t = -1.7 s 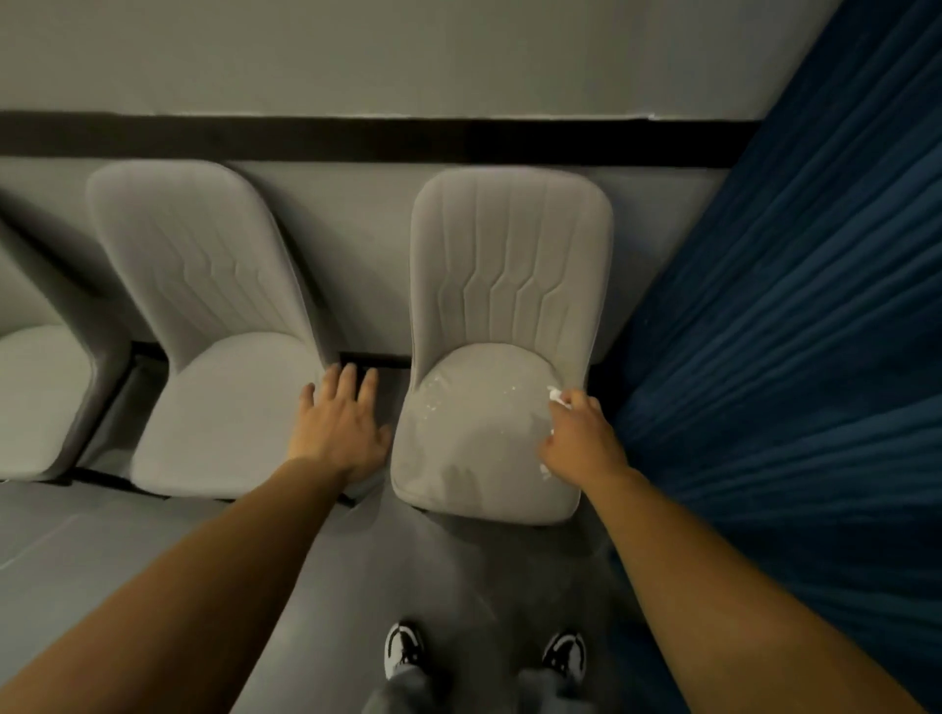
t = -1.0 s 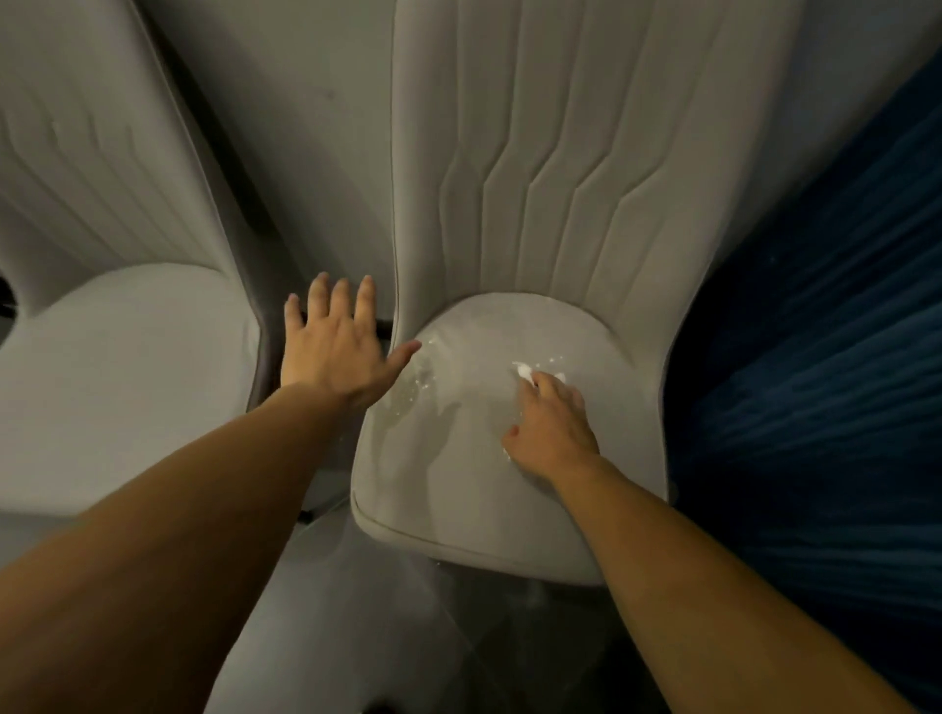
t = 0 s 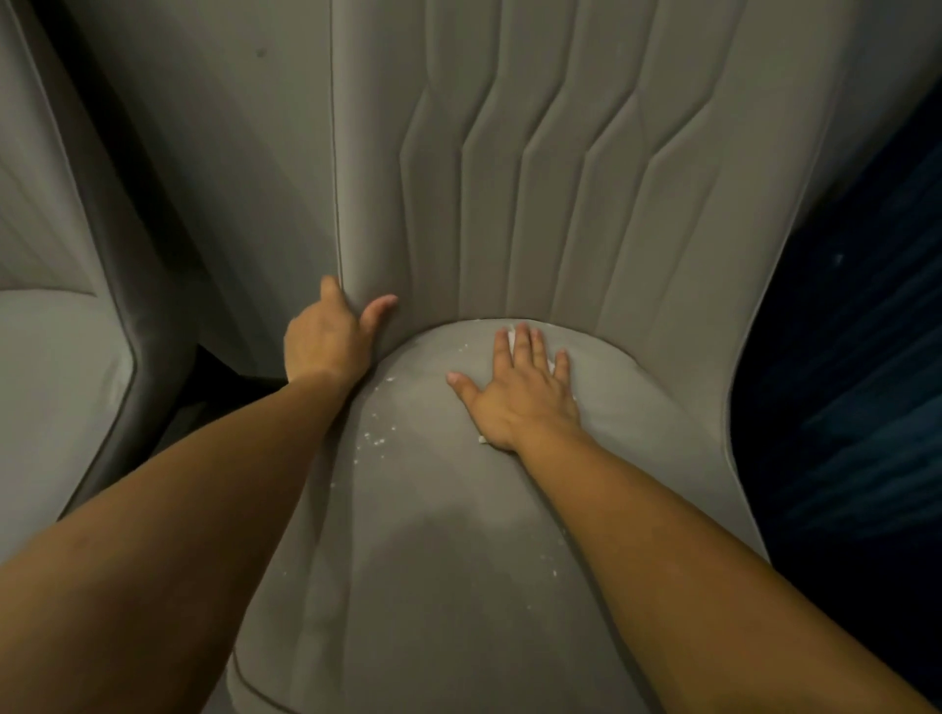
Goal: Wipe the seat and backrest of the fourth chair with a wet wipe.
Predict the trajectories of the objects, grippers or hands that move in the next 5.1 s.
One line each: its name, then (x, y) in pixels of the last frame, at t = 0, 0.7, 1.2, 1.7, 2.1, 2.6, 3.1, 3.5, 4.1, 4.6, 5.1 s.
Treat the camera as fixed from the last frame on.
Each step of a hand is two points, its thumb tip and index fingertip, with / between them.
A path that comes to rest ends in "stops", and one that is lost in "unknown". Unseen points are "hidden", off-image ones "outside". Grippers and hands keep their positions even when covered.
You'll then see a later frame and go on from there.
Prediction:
white wet wipe: (518, 368) (546, 387) (538, 407) (517, 418) (519, 429) (521, 391) (467, 372) (387, 475) (356, 528) (523, 391) (511, 633)
right hand: (455, 369)/(506, 325) (516, 325)/(534, 310) (523, 352)/(551, 372) (475, 394)/(530, 347) (507, 396)/(517, 358) (505, 380)/(532, 352) (392, 375)/(392, 360) (316, 572)/(289, 508) (258, 679)/(235, 556) (439, 434)/(445, 372) outside/(397, 632)

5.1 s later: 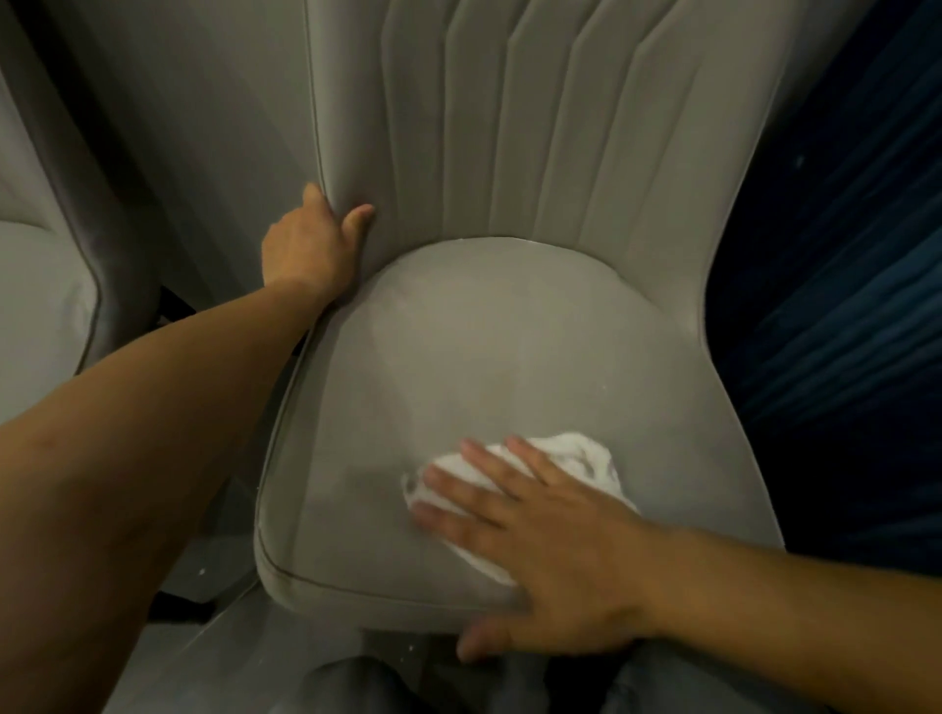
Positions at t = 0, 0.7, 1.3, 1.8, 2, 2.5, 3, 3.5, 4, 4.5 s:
white wet wipe: (523, 486) (627, 379) (609, 300) (599, 297) (598, 296) (506, 272) (586, 281) (588, 276) (541, 219) outside
left hand: (364, 203)/(316, 212) (366, 204)/(315, 215) (366, 202)/(318, 216) (360, 204)/(317, 219) (359, 203)/(319, 221) (359, 204)/(321, 221) (360, 201)/(317, 221) outside outside outside
right hand: (464, 645)/(416, 500) (550, 427)/(547, 349) (529, 316)/(536, 274) (498, 255)/(537, 231) (491, 257)/(540, 237) (379, 283)/(406, 238) (515, 270)/(535, 249) (517, 268)/(534, 247) (572, 147)/(534, 181) outside

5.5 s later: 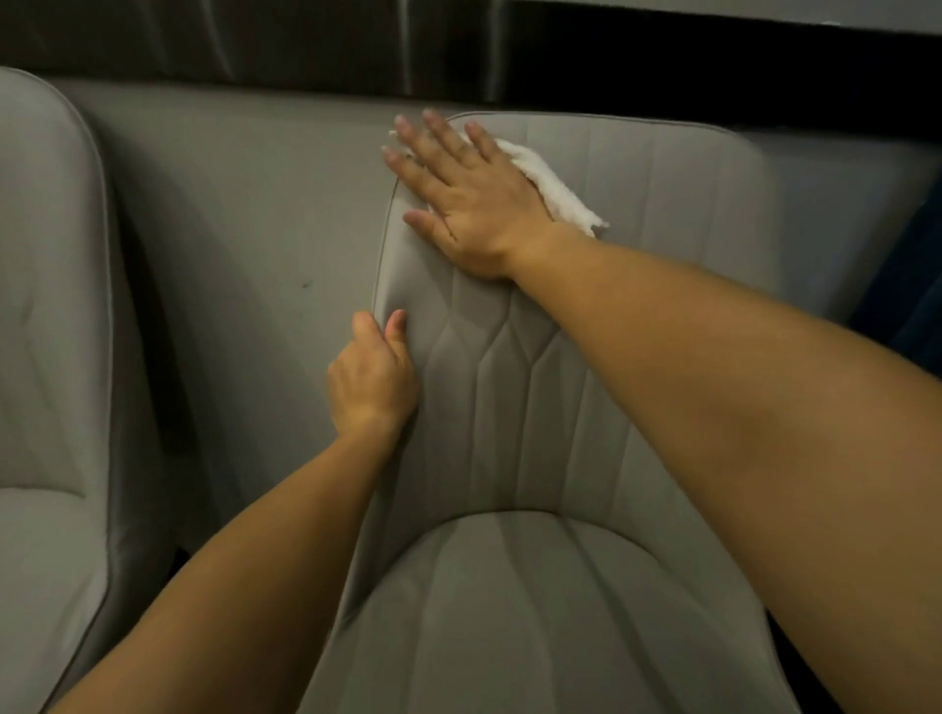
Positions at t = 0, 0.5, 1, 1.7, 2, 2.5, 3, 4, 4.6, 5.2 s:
white wet wipe: (515, 177) (738, 220) (554, 386) (656, 249) (697, 339) (718, 339) (758, 349) (720, 489) (602, 572) (410, 511)
right hand: (409, 210)/(394, 149) (626, 198)/(673, 126) (443, 395)/(462, 327) (551, 235)/(571, 168) (577, 371)/(580, 294) (626, 383)/(602, 320) (677, 405)/(628, 354) (683, 556)/(657, 505) (503, 538)/(498, 515) (385, 461)/(407, 432)

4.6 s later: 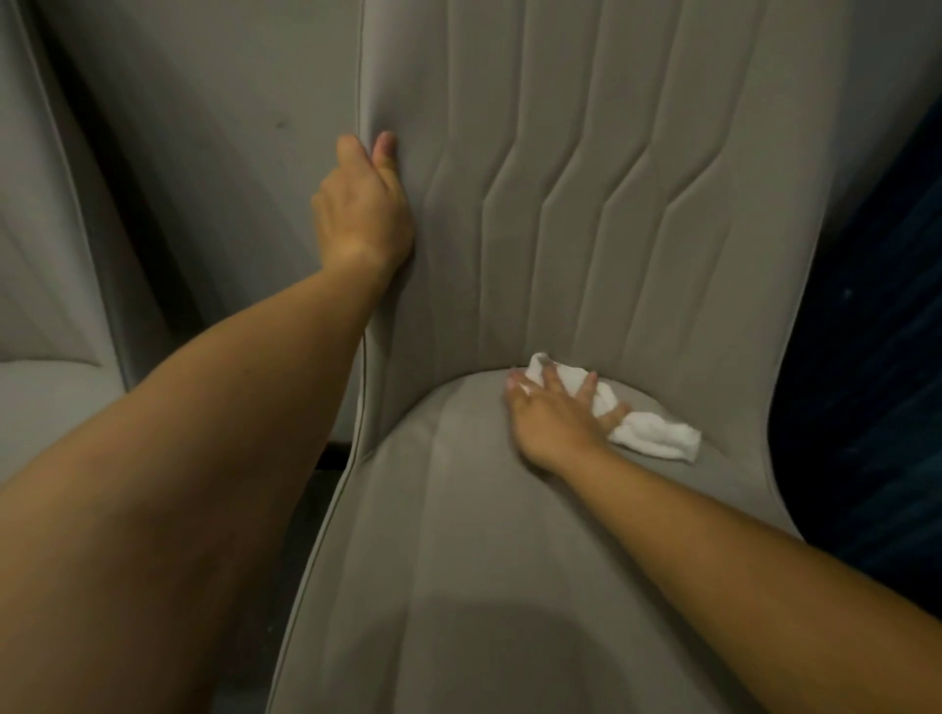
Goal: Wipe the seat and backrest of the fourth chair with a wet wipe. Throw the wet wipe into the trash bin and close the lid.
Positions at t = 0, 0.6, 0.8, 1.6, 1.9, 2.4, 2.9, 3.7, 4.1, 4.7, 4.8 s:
white wet wipe: (611, 412) (421, 350) (412, 338) (526, 407) (499, 400) (499, 417) (582, 520) hidden hidden hidden hidden
left hand: (380, 135)/(365, 167) (382, 134)/(367, 164) (385, 135)/(370, 164) (384, 132)/(365, 161) (383, 134)/(364, 163) (389, 137)/(363, 165) (367, 440)/(366, 429) unknown
right hand: (514, 385)/(509, 369) (391, 295)/(412, 275) (360, 363)/(395, 301) (525, 447)/(512, 390) (453, 425)/(459, 378) (464, 432)/(466, 402) (577, 507)/(588, 519) unknown

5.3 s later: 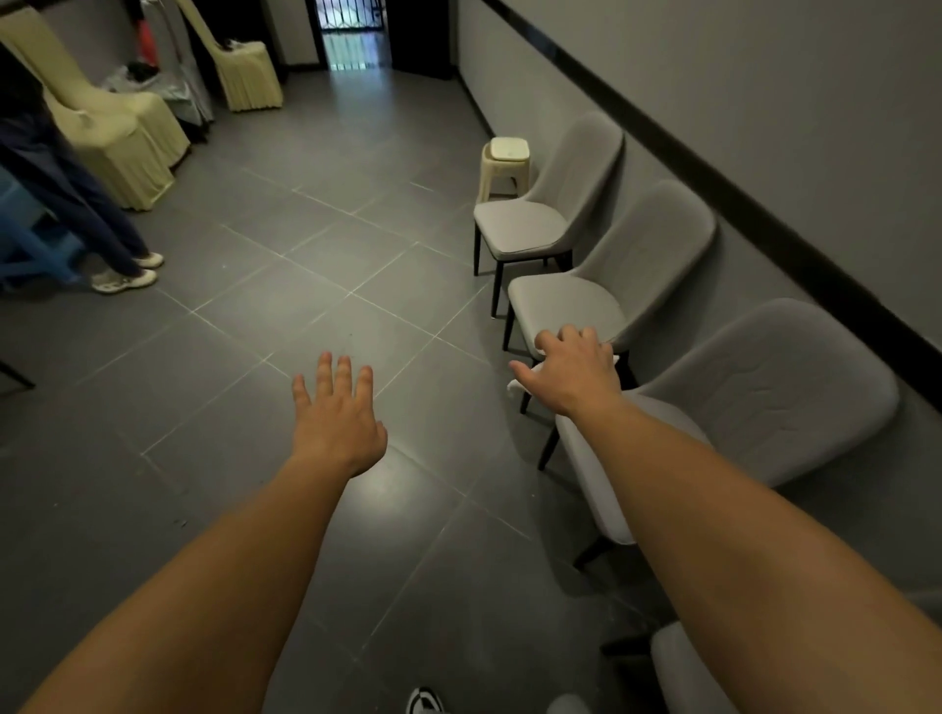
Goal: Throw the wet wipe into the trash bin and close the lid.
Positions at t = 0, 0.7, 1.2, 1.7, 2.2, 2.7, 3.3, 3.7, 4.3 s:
white wet wipe: (536, 383) (543, 290) (512, 237) (453, 191) (438, 159) (456, 110) (419, 87) (436, 81) (470, 72)
left hand: (380, 410)/(363, 358) (427, 298)/(413, 262) (427, 240)/(411, 213) (368, 194)/(357, 178) (367, 163)/(358, 154) (390, 118)/(381, 109) (371, 83)/(366, 78) (387, 70)/(385, 63) (434, 53)/(434, 47)
right hand: (514, 362)/(540, 348) (523, 277)/(538, 256) (493, 229)/(502, 213) (442, 179)/(456, 169) (429, 150)/(439, 145) (429, 113)/(437, 110) (410, 81)/(421, 81) (426, 76)/(437, 75) (459, 67)/(467, 70)

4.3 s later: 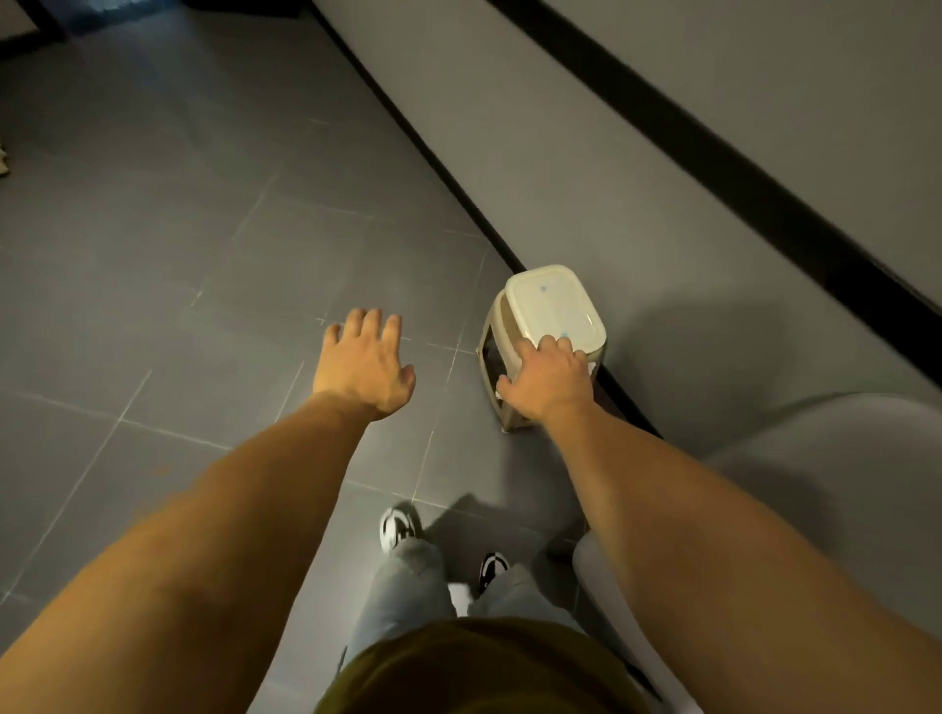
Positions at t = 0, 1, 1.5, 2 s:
white wet wipe: (545, 380) (625, 302) (612, 312) (581, 294)
left hand: (410, 365)/(390, 319) (545, 218)/(560, 186) (546, 228)/(566, 201) (519, 221)/(536, 201)
right hand: (503, 375)/(522, 354) (596, 281)/(621, 281) (589, 288)/(614, 288) (566, 276)/(591, 275)

